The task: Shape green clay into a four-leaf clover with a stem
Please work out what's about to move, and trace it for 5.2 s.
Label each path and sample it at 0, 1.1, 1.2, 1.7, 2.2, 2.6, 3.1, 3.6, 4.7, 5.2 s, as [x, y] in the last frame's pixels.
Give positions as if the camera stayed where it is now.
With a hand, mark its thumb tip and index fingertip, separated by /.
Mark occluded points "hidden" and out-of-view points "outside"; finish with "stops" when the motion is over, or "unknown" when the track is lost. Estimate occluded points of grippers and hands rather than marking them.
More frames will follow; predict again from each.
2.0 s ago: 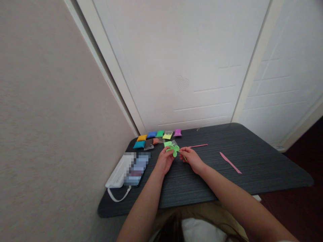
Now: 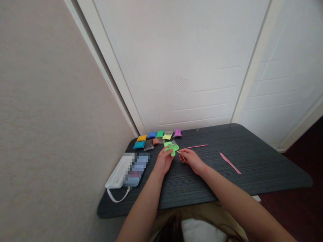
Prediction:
green clay clover leaves: [173, 149] [171, 150] [172, 150] [176, 154] [179, 151] [179, 151] [182, 152] [180, 151] [176, 149] [178, 151]
left hand: [172, 150]/[171, 147] [172, 150]/[170, 146] [172, 150]/[170, 146] [177, 154]/[175, 149] [178, 153]/[179, 152] [178, 153]/[179, 154] [178, 153]/[178, 152] [177, 152]/[177, 149] [173, 150]/[172, 145] [176, 151]/[174, 145]
right hand: [179, 152]/[178, 153] [182, 159]/[180, 159] [182, 160]/[181, 160] [179, 154]/[177, 151] [181, 151]/[180, 150] [180, 152]/[179, 152] [182, 150]/[181, 150] [182, 152]/[181, 151] [183, 149]/[181, 143] [181, 153]/[180, 146]

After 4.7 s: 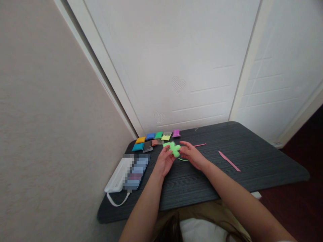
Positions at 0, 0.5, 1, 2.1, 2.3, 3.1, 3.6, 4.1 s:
left hand: [172, 150]/[171, 146] [175, 152]/[173, 146] [176, 153]/[173, 145] [176, 152]/[176, 146] [174, 152]/[174, 148] [177, 153]/[177, 150] stops
right hand: [182, 149]/[180, 143] [180, 153]/[179, 146] [179, 155]/[178, 147] [180, 157]/[177, 143] [182, 154]/[177, 146] [180, 153]/[179, 154] [179, 153]/[178, 150] [179, 155]/[177, 150]

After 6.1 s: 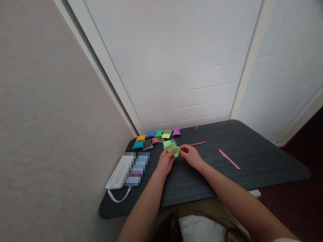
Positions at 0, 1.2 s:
left hand: [176, 150]/[174, 147] [170, 148]/[167, 144]

